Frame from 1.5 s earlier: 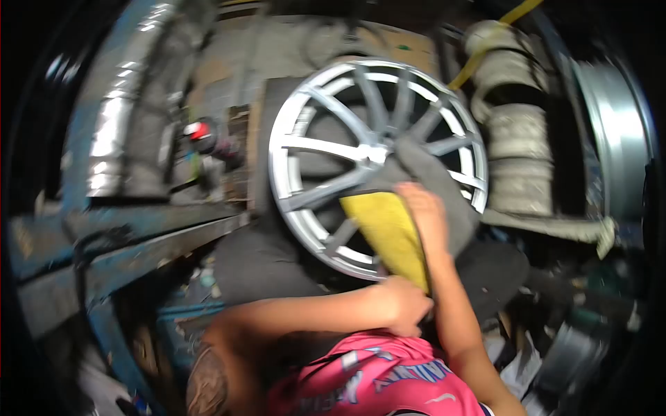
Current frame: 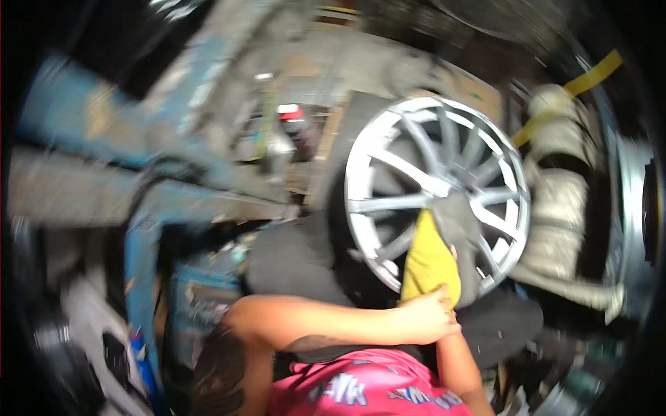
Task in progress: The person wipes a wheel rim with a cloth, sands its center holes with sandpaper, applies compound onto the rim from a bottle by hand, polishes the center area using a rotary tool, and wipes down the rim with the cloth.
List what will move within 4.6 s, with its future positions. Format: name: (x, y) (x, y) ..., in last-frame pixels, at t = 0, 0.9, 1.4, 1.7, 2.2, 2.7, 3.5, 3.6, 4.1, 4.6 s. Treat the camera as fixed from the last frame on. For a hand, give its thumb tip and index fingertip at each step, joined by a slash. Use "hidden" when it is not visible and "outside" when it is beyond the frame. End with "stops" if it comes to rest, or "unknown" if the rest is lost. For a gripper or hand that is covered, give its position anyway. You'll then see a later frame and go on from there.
yellow and gray cloth: (439, 250) (452, 267) (420, 247) (414, 320) (468, 338) (416, 304) (407, 291) (423, 301) (418, 302) (397, 279)
left hand: (441, 333)/(445, 325) (472, 330)/(479, 323) (452, 333)/(457, 329) (442, 400)/(449, 395) (459, 392)/(464, 386) (415, 358)/(414, 353) (418, 350)/(419, 345) (419, 355)/(421, 350) (417, 356)/(422, 349) (429, 317)/(435, 306)
right hand: (417, 277)/(430, 250) (439, 257)/(439, 241) (425, 255)/(428, 249) (427, 329)/(422, 331) (437, 339)/(433, 331) (393, 324)/(397, 310) (382, 316)/(387, 301) (383, 325)/(388, 310) (388, 315)/(393, 299) (382, 291)/(390, 275)

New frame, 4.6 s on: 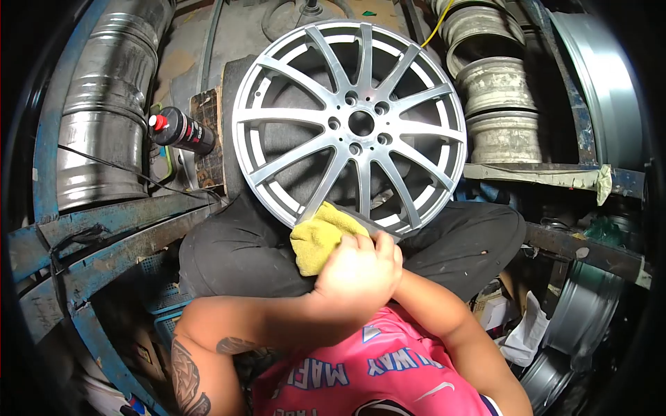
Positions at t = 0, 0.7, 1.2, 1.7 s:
yellow and gray cloth: (327, 237) (490, 206) (388, 195) (386, 193)
left hand: (374, 270)/(376, 255) (468, 324)/(469, 314) (410, 269)/(413, 262) (407, 280)/(409, 269)
right hand: (323, 253)/(325, 232) (429, 245)/(423, 227) (358, 209)/(360, 186) (356, 211)/(357, 188)

